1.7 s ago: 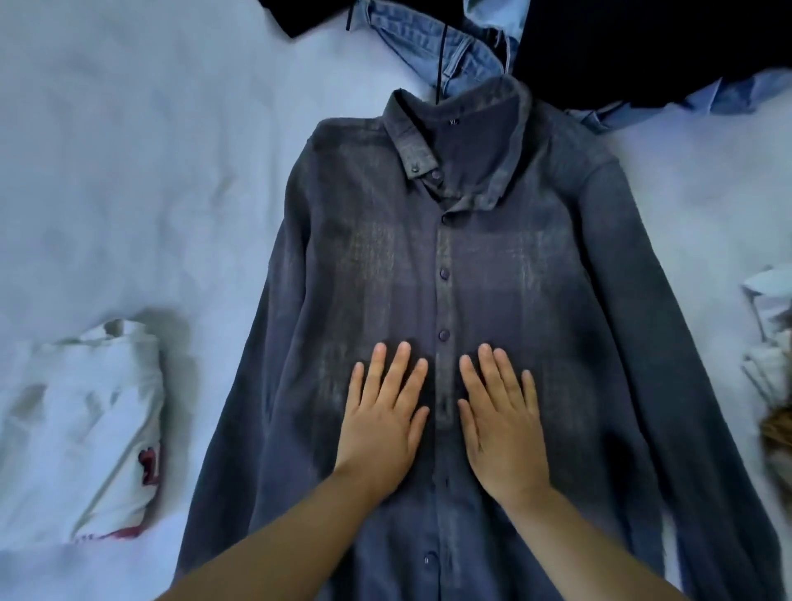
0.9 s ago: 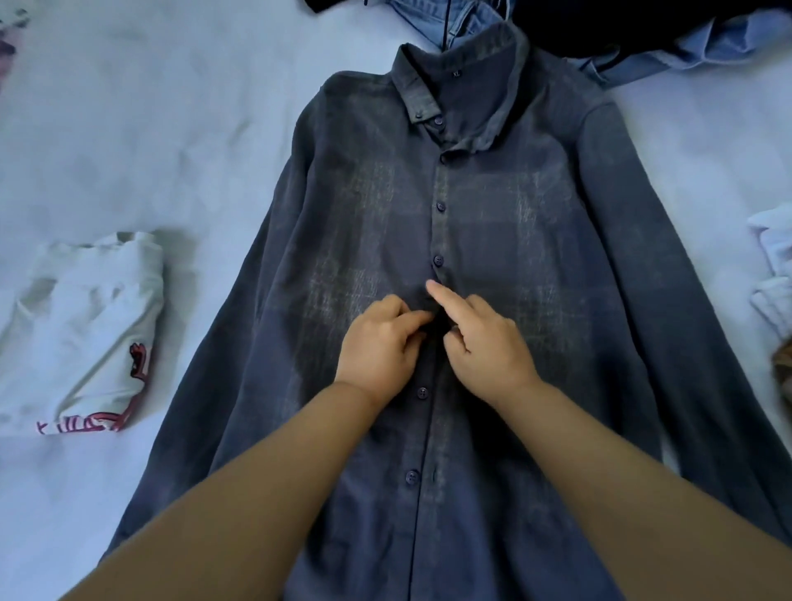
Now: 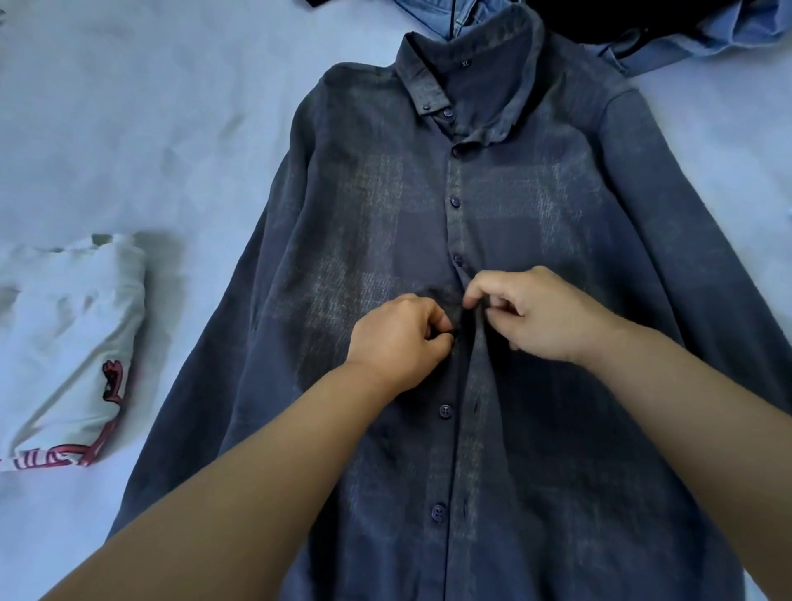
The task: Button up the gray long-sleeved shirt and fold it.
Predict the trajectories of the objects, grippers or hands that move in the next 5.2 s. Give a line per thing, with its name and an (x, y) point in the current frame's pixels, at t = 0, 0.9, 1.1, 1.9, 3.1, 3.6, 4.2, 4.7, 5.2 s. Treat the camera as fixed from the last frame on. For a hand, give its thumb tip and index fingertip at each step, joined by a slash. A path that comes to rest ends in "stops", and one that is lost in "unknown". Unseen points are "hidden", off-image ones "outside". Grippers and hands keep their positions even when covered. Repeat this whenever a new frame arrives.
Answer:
gray long-sleeved button-up shirt: (458, 322) (455, 308) (457, 304) (455, 307) (458, 303) (457, 331) (456, 339) stops
left hand: (452, 326)/(448, 329) (447, 325)/(447, 329) (469, 345)/(450, 338) (451, 322)/(457, 327) (459, 310)/(451, 331) (427, 408)/(425, 409) (432, 403)/(434, 415) (437, 405)/(440, 418) (447, 426)/(439, 422)
right hand: (490, 311)/(463, 309) (460, 325)/(457, 319) (463, 328)/(455, 320) (458, 329)/(455, 321) (459, 326)/(463, 321) (464, 418)/(432, 391) (462, 413)/(450, 409) (442, 407)/(442, 406) (448, 399)/(450, 395)

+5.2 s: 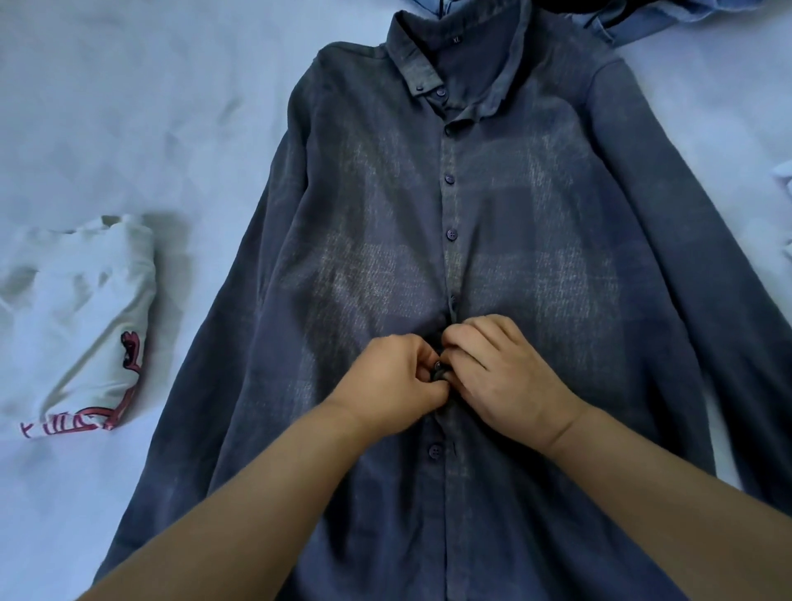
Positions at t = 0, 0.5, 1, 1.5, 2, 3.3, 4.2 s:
left hand: (446, 381)/(440, 378) (432, 374)/(445, 371) (437, 363)/(442, 374) (431, 468)/(437, 437) (420, 456)/(426, 472) (421, 451)/(427, 453) (421, 453)/(433, 462)
right hand: (447, 356)/(449, 354) (452, 356)/(447, 355) (448, 376)/(452, 371) (471, 463)/(454, 446) (435, 458)/(431, 459) (434, 456)/(435, 455) (441, 466)/(453, 453)

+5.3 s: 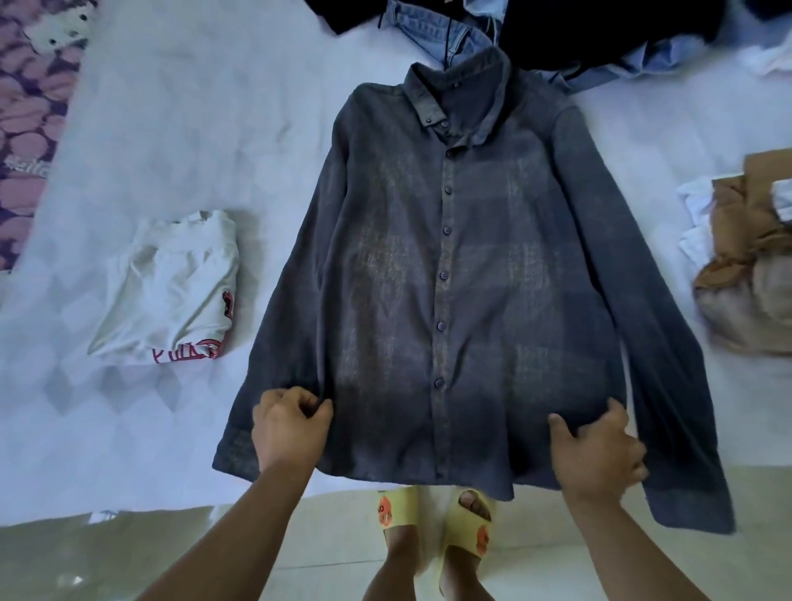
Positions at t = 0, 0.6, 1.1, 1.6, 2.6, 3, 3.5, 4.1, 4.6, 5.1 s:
gray long-sleeved button-up shirt: (445, 283) (463, 295) (493, 300) (482, 289) (354, 187) (459, 240) (482, 235) (476, 223) (471, 205) (479, 198)
left hand: (327, 400)/(319, 418) (297, 415)/(291, 439) (359, 437)/(333, 405) (284, 396)/(246, 369) (56, 151)/(93, 150) (257, 170)/(282, 172) (349, 221)/(351, 220) (309, 203)/(312, 187) (381, 116)/(373, 123) (338, 129)/(344, 126)
right hand: (552, 421)/(606, 410) (655, 431)/(669, 452) (651, 431)/(651, 408) (490, 381)/(486, 378) (60, 244)/(80, 219) (488, 223)/(492, 242) (462, 236)/(467, 234) (432, 184)/(432, 193) (480, 196)/(489, 209) (451, 182)/(451, 194)

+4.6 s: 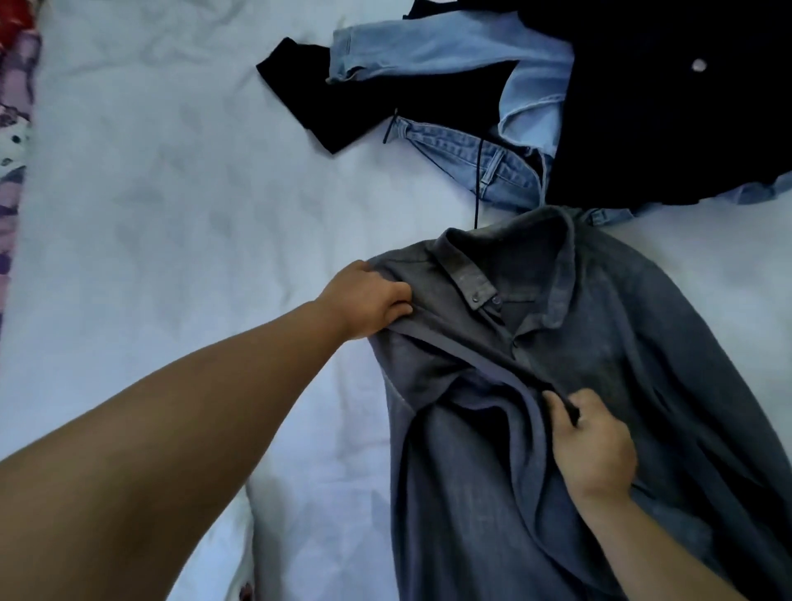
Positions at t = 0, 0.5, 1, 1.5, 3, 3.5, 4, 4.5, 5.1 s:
gray long-sleeved button-up shirt: (551, 427) (560, 420) (555, 420) (565, 440) (572, 488) (560, 488) (558, 487) (553, 489) (560, 497)
left hand: (413, 295)/(400, 295) (357, 311)/(363, 299) (410, 269)/(404, 257) (403, 408)/(419, 340) (352, 443)/(327, 362) (383, 327)/(394, 298) (432, 332)/(425, 286) (388, 470)/(367, 383) (409, 511)/(368, 494)
right hand: (553, 394)/(567, 414) (517, 387)/(516, 396) (551, 371)/(554, 365) (635, 478)/(665, 486) outside (639, 567)/(642, 559) (641, 556)/(644, 520) outside/(589, 554) outside/(628, 573)

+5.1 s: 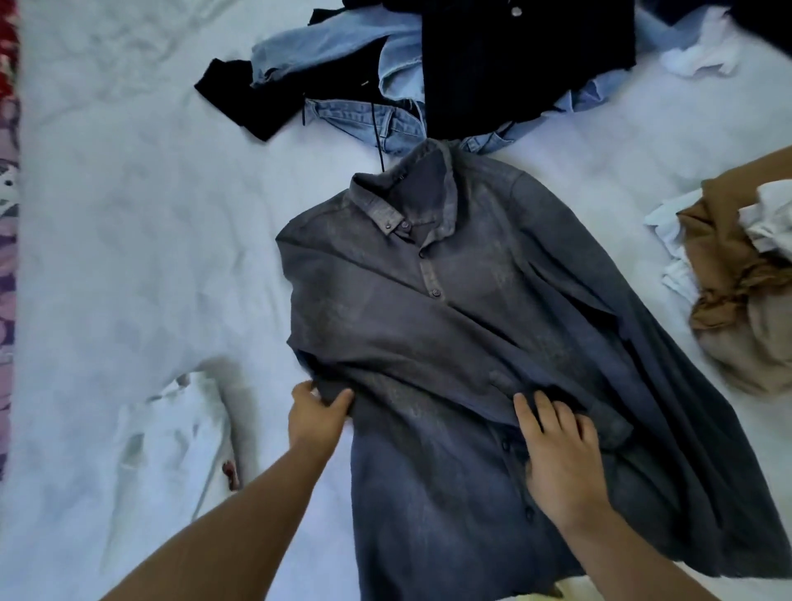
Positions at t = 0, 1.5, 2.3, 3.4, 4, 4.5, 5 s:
gray long-sleeved button-up shirt: (470, 359) (487, 382) (574, 413) (459, 380) (460, 358) (460, 353) (473, 336)
left hand: (351, 389)/(321, 388) (580, 462)/(567, 450) (622, 401)/(631, 410) (391, 588)/(361, 590) (530, 331)/(504, 306) (505, 316)/(490, 288) (505, 281)/(486, 258)
right hand: (541, 481)/(530, 407) (726, 482)/(741, 481) (770, 467)/(757, 477) (559, 409)/(550, 398) (550, 308)/(561, 278) (591, 283)/(589, 269) (526, 205)/(496, 186)

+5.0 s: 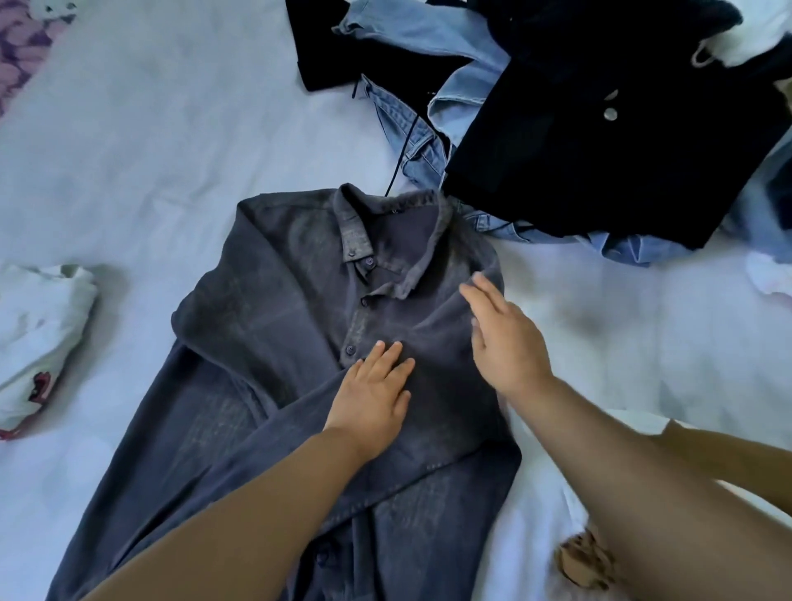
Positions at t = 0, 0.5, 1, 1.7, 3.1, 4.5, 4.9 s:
gray long-sleeved button-up shirt: (334, 415) (360, 374) (368, 359) (356, 363) outside (293, 515) (301, 473)
left hand: (407, 381)/(412, 344) (388, 301)/(382, 300) (354, 257)/(359, 248) (357, 226)/(338, 216) outside (239, 346)/(227, 340) (300, 380)/(315, 327)
right hand: (478, 321)/(465, 281) (481, 277)/(484, 271) (439, 252)/(421, 212) (440, 229)/(457, 239) outside (474, 427)/(472, 429) (415, 415)/(453, 378)

